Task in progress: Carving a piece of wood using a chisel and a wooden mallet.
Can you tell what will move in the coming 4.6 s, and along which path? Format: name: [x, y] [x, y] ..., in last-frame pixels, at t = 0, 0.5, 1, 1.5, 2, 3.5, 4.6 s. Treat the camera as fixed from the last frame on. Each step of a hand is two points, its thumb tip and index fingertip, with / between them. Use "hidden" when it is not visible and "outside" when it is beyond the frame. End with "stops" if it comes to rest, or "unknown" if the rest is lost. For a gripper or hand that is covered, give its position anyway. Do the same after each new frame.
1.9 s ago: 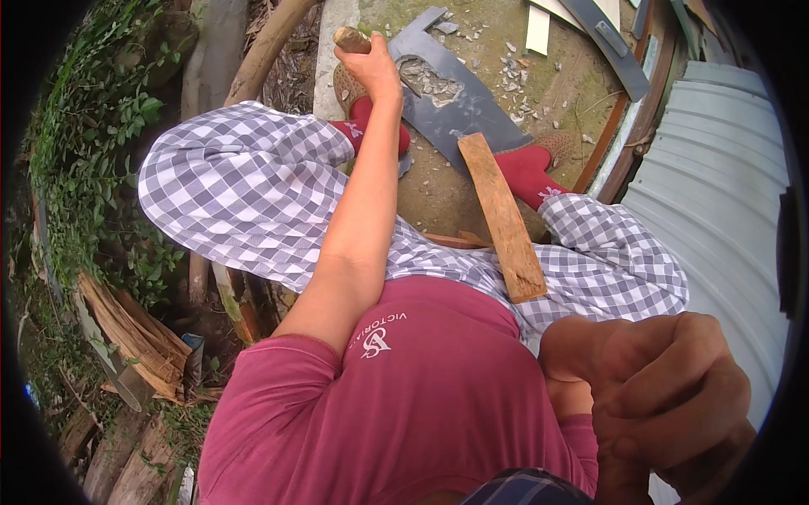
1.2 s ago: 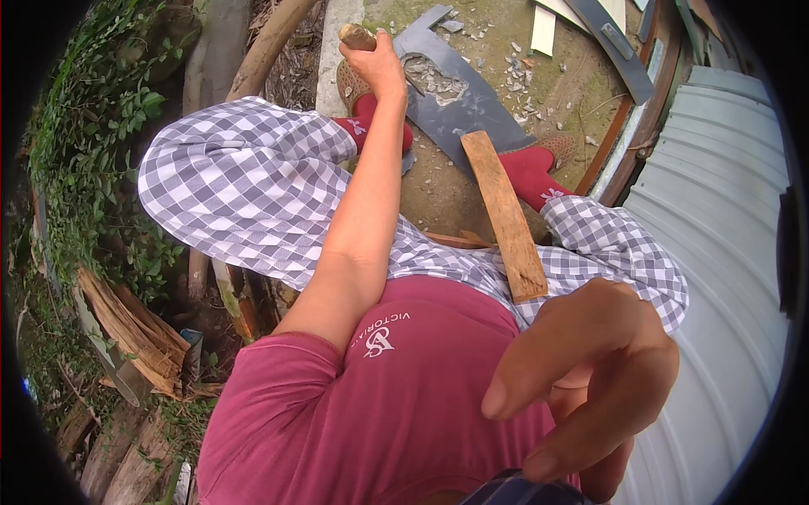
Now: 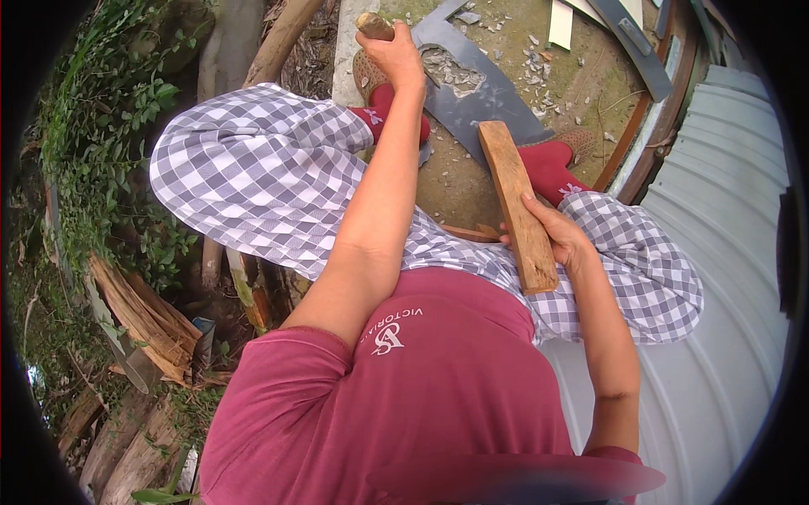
wooden-handled chisel: [391, 44] [405, 34] [409, 55] [424, 50] [409, 54] [426, 68] [434, 68]
wooden plank mallet: [518, 206] [505, 192] [505, 193] [506, 192] [511, 187] [508, 20] outside
left hand: [399, 21]/[361, 24] [423, 20]/[387, 21] [427, 36]/[389, 36] [445, 39]/[414, 35] [429, 37]/[397, 38] [446, 58]/[412, 55] [454, 62]/[425, 55]
right hand: [527, 192]/[511, 202] [520, 187]/[495, 196] [512, 187]/[487, 198] [523, 182]/[492, 185] [524, 183]/[494, 191] [499, 13]/outside [484, 79]/outside

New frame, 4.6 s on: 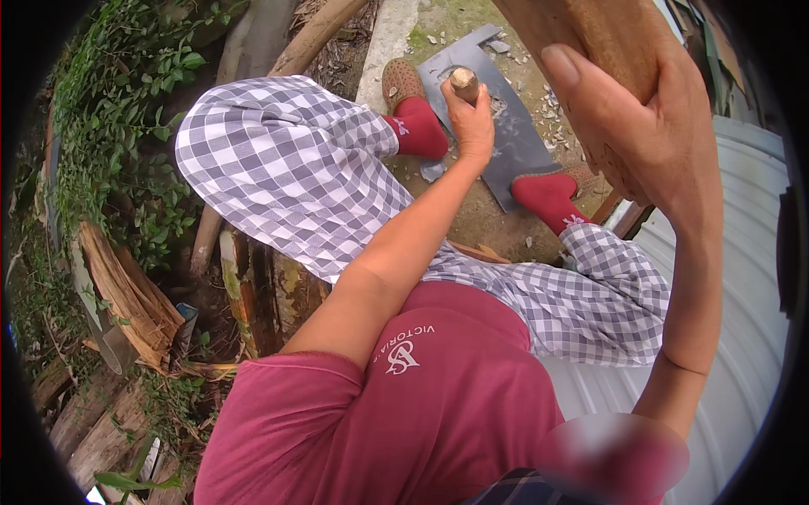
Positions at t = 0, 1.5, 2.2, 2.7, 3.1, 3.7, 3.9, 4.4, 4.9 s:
wooden-handled chisel: [465, 91] [470, 83] [467, 86] [504, 78] [527, 129] [541, 150] [538, 148] [537, 138] [538, 129]
wooden plank mallet: [600, 44] [592, 131] [559, 116] [603, 163] [609, 189] [607, 186] [604, 184] [660, 224] [628, 205]
left hand: [486, 88]/[460, 77] [490, 85]/[462, 72] [485, 89]/[460, 76] [520, 89]/[500, 70] [532, 136]/[543, 120] [555, 162]/[557, 147] [552, 160]/[553, 145] [555, 148]/[554, 135] [557, 139]/[553, 125]
right hand: [544, 119]/[536, 32] [586, 180]/[595, 151] [569, 174]/[577, 138] [594, 209]/[593, 190] [600, 226]/[594, 211] [601, 220]/[595, 204] [599, 218]/[595, 202] [651, 245]/[634, 222] [633, 224]/[610, 210]

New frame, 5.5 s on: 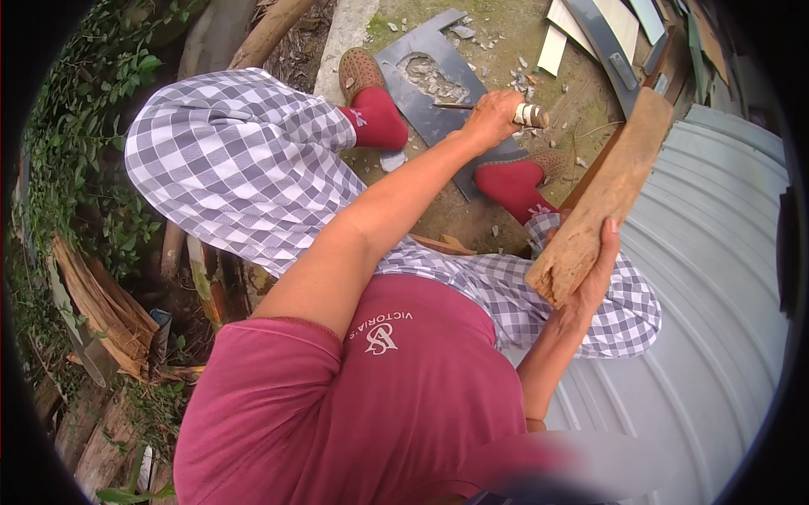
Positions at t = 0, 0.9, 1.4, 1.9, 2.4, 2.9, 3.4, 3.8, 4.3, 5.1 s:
wooden-handled chisel: [504, 112] [500, 109] [503, 110] [499, 108] [495, 115] [496, 139] [462, 163] [475, 101] [446, 56] [450, 58]
wooden plank mallet: [608, 197] [706, 259] [706, 261] [606, 205] [526, 189] [548, 184] [557, 183] [557, 189] [550, 189] hidden
left hand: [523, 121]/[519, 110] [524, 120]/[520, 106] [521, 118]/[515, 105] [518, 118]/[516, 105] [518, 121]/[513, 107] [507, 145]/[507, 133] [466, 177]/[478, 174] [488, 113]/[482, 91] [472, 62]/[456, 52] [472, 66]/[457, 45]
right hand: [615, 225]/[588, 208] [696, 263]/[684, 240] [711, 270]/[691, 234] [614, 229]/[586, 214] [514, 206]/[512, 194] [554, 193]/[532, 185] stops

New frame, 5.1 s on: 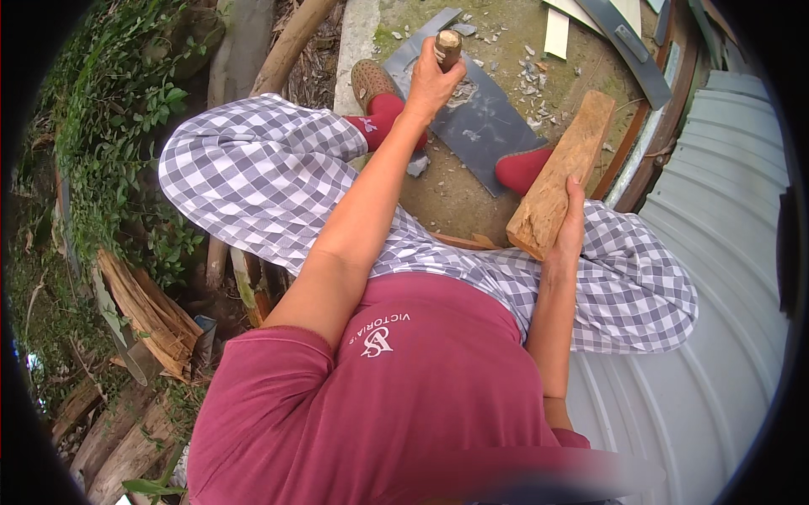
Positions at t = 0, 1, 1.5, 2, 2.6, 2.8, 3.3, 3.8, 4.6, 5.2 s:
wooden-handled chisel: [444, 57] [486, 108] [487, 103] [482, 103] [484, 101] [486, 103] [486, 101] [487, 119] [478, 148] [368, 59]
wooden plank mallet: hidden [525, 145] [650, 170] [713, 249] [716, 244] [533, 144] [671, 198] [559, 155] [565, 164] [558, 162]
left hand: [466, 61]/[448, 43] [519, 119]/[510, 103] [513, 113]/[503, 96] [509, 111]/[499, 93] [510, 109]/[500, 91] [512, 109]/[501, 92] [511, 108]/[500, 93] [504, 134]/[501, 116] [484, 164]/[491, 151] [388, 41]/[371, 44]

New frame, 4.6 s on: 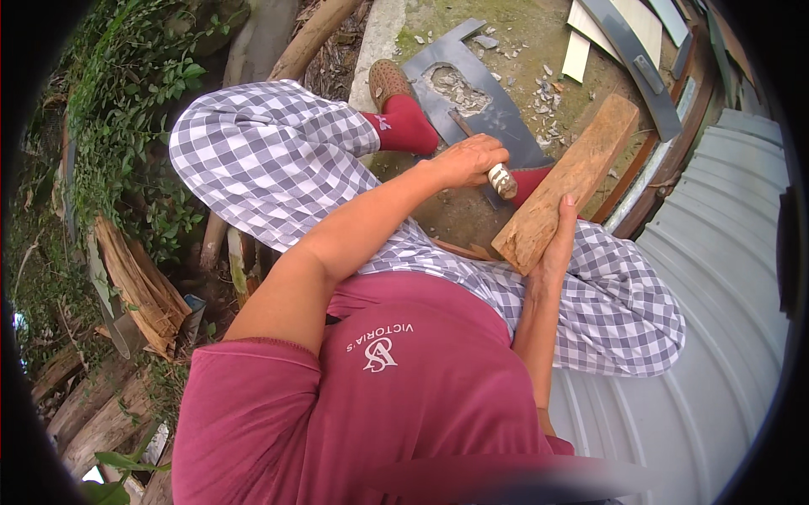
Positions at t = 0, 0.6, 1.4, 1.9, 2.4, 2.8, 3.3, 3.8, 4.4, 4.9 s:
wooden-handled chisel: [487, 159] [389, 58] [409, 58] [418, 57] [423, 54] [434, 61] [427, 59] [418, 56] [426, 65] [416, 60]
wooden plank mallet: [570, 183] [564, 181] [557, 181] [552, 179] [563, 127] [521, 9] outside [532, 15] [500, 49] [495, 33]
left hand: [490, 175]/[498, 163] [411, 43]/[394, 44] [427, 50]/[413, 46] [440, 53]/[428, 51] [446, 53]/[432, 49] [453, 61]/[436, 53] [445, 58]/[429, 53] [436, 54]/[422, 50] [444, 63]/[428, 57] [433, 54]/[420, 51]
right hand: [568, 197]/[546, 187] [563, 195]/[544, 187] [554, 194]/[536, 187] [550, 192]/[532, 184] [561, 151]/[547, 148] [498, 6]/[524, 14] outside outside [501, 64]/[525, 54] [468, 9]/[500, 11]

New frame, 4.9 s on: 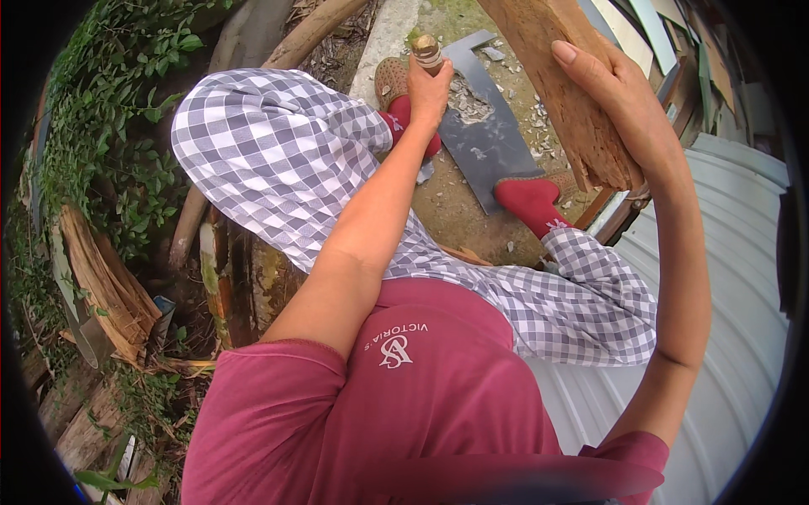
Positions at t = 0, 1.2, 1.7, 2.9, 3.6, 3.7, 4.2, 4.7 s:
wooden-handled chisel: [431, 64] [448, 65] [437, 65] [458, 79] [434, 50] [423, 43] [515, 164] [497, 171]
wooden plank mallet: [560, 69] [623, 45] [542, 67] [531, 55] [623, 114] [656, 139] [623, 200] [611, 195]
left hand: [450, 62]/[436, 57] [459, 68]/[445, 58] [458, 67]/[445, 58] [474, 80]/[460, 71] [457, 60]/[443, 53] [453, 48]/[437, 43] [519, 178]/[531, 168] [499, 190]/[509, 181]
right hand: [559, 50]/[556, 46] outside [560, 72]/[548, 78] [522, 70]/[527, 21] [618, 156]/[612, 129] [654, 174]/[642, 155] [626, 218]/[603, 205] [618, 211]/[595, 200]

